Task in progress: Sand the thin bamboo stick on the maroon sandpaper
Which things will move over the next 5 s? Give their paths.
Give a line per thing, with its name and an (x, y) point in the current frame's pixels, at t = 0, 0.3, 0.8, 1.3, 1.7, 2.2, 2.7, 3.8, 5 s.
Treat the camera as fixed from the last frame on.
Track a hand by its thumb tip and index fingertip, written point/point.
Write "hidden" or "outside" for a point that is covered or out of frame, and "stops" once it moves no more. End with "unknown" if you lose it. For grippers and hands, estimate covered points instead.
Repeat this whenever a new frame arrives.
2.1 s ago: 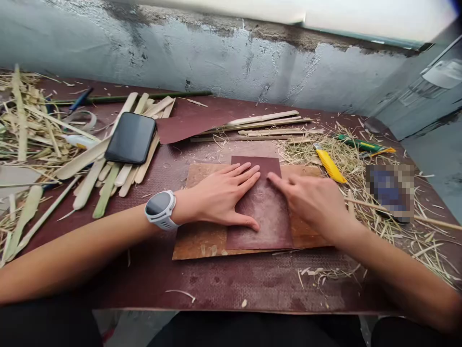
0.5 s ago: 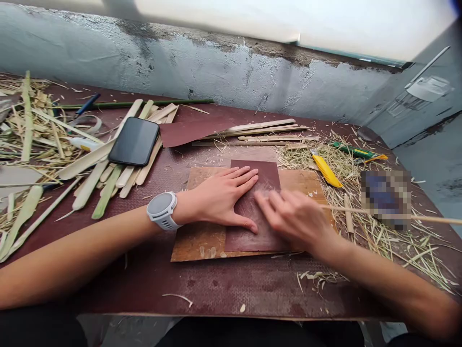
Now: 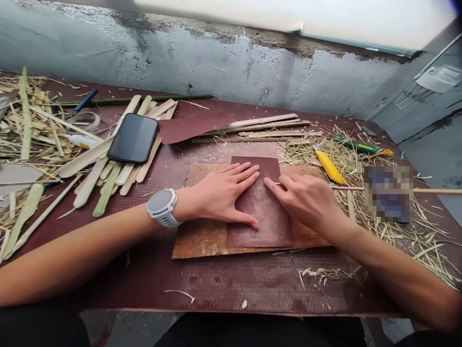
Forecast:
thin bamboo stick: (383, 190) (383, 188) (374, 197) (375, 215) (375, 214) (382, 206) (381, 196) (396, 197) (434, 209)
small maroon sandpaper sheet: (258, 201) (258, 201) (258, 201) (258, 201) (258, 201) (258, 201) (258, 201) (258, 201) (289, 216)
left hand: (258, 230)/(261, 174) (258, 232)/(260, 174) (258, 231)/(260, 174) (258, 230)/(259, 175) (257, 229)/(260, 176) (257, 233)/(260, 175) (257, 233)/(259, 175) (259, 226)/(257, 173) (246, 199)/(257, 184)
right hand: (279, 198)/(269, 193) (282, 195)/(271, 189) (272, 207)/(259, 203) (275, 199)/(265, 191) (266, 211)/(257, 203) (276, 199)/(266, 191) (276, 199)/(264, 191) (285, 183)/(275, 177) (315, 155)/(310, 137)

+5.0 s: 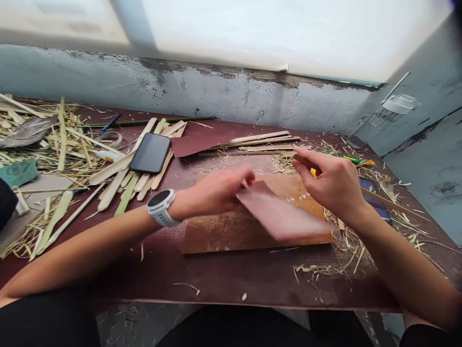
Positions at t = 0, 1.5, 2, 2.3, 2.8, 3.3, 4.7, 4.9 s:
thin bamboo stick: (383, 199) (371, 194) (374, 195) (371, 195) (372, 195) (375, 198) (367, 198) (362, 180)
small maroon sandpaper sheet: (280, 212) (205, 160) (206, 164) (217, 160) (214, 164) (215, 163) (253, 198) (248, 195)
left hand: (244, 200)/(254, 187) (202, 142)/(210, 144) (201, 144)/(210, 150) (209, 152)/(214, 154) (210, 149)/(212, 152) (215, 152)/(212, 154) (256, 211)/(250, 190) (256, 212)/(246, 191)
right hand: (297, 162)/(294, 149) (288, 171)/(285, 162) (288, 172)/(285, 164) (286, 172)/(284, 165) (287, 172)/(284, 164) (285, 173)/(284, 166) (275, 193)/(270, 188) (279, 196)/(272, 192)

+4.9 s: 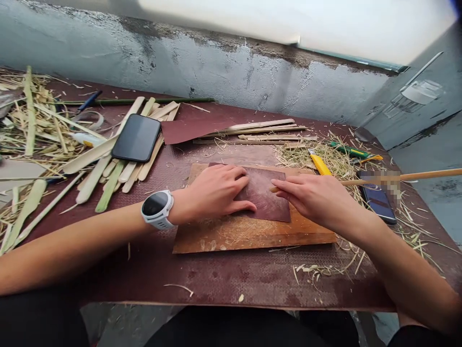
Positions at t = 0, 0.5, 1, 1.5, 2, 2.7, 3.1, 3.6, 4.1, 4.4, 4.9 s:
thin bamboo stick: (383, 179) (376, 182) (379, 186) (376, 195) (375, 189) (373, 192) (376, 183) (369, 201) (378, 194) (376, 193) (380, 191)
left hand: (256, 209)/(246, 185) (260, 213)/(259, 185) stops
right hand: (282, 192)/(274, 187) (282, 199)/(280, 200) (284, 196)/(281, 198) (272, 200)/(267, 197) (271, 196)/(267, 192) (270, 203)/(262, 199) (274, 199)/(266, 194) (270, 207)/(262, 203) (277, 197)/(269, 191) (275, 200)/(266, 196) (277, 204)/(269, 200)

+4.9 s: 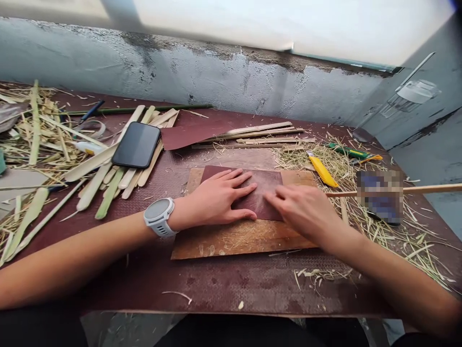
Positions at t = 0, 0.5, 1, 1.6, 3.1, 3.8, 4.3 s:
thin bamboo stick: (379, 192) (372, 208) (380, 195) (376, 193) (398, 202) (376, 188) (373, 201)
right hand: (276, 207)/(268, 203) (274, 208)/(265, 204) (276, 201)/(272, 199) (272, 203)/(270, 201) (285, 197)/(282, 198) (288, 193)/(279, 195) (293, 202)/(273, 199)

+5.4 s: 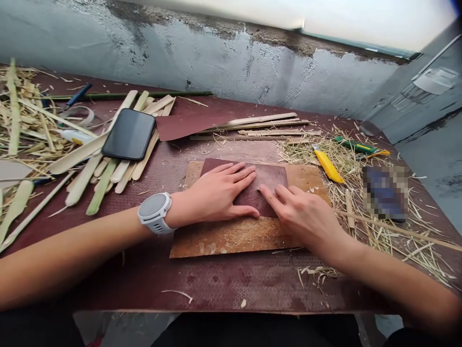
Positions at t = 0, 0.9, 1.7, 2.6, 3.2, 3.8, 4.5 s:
thin bamboo stick: (375, 223) (377, 207) (376, 200) (372, 194) (379, 168) (377, 181) (379, 198)
right hand: (279, 202)/(261, 185) (294, 203)/(267, 193) (294, 201)/(267, 194) (281, 206)/(289, 210) (283, 188)/(290, 191) (275, 201)/(281, 203) (273, 199)/(281, 201)

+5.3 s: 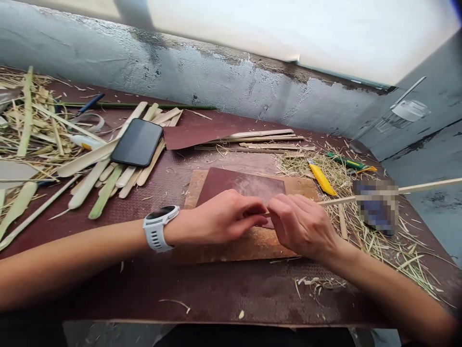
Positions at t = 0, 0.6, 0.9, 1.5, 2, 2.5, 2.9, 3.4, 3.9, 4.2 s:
thin bamboo stick: (375, 194) (365, 149) (358, 115) (282, 93) (370, 166) (374, 153) (304, 104) (369, 160) (362, 115) (344, 105)
left hand: (267, 222)/(264, 226) (259, 212)/(253, 199) (258, 217)/(255, 188) stops
right hand: (273, 216)/(267, 214) (270, 192)/(268, 195) (267, 192)/(267, 191) (279, 198)/(281, 199) (267, 193)/(278, 195) (277, 202)/(288, 204) (286, 208)/(293, 213) (267, 198)/(274, 200) (276, 203)/(280, 206) (279, 210)/(287, 216)

